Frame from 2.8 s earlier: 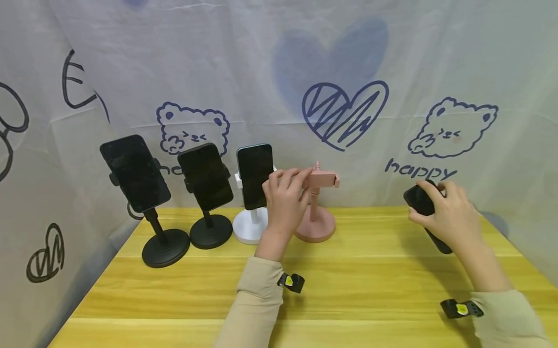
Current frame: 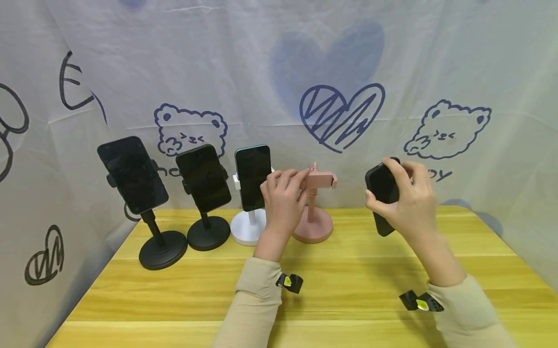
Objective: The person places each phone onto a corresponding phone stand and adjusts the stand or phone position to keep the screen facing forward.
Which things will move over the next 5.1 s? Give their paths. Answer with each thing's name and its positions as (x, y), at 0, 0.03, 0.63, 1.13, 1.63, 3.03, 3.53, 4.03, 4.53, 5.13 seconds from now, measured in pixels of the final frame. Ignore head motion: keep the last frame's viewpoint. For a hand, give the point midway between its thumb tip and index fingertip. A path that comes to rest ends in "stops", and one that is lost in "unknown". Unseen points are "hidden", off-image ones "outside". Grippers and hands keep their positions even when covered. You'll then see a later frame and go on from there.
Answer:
black smartphone: (385, 196) (385, 196) (372, 193) (362, 191) (350, 191) (330, 186) (329, 185) (327, 183) (321, 183) (319, 184)
pink phone stand: (312, 204) (312, 204) (312, 204) (312, 204) (312, 203) (312, 205) (312, 205) (310, 205) (311, 215) (312, 219)
right hand: (371, 176) (370, 176) (361, 172) (351, 170) (340, 171) (325, 163) (324, 161) (322, 160) (316, 160) (314, 162)

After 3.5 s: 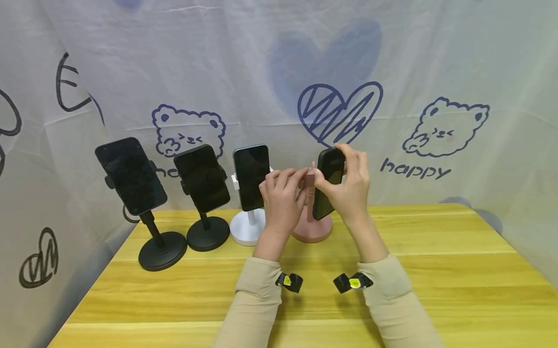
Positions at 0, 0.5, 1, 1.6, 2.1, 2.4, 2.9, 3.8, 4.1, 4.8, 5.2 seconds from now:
pink phone stand: (310, 204) (309, 205) (310, 214) (311, 218) (311, 217) (311, 218) (311, 218) (305, 208) stops

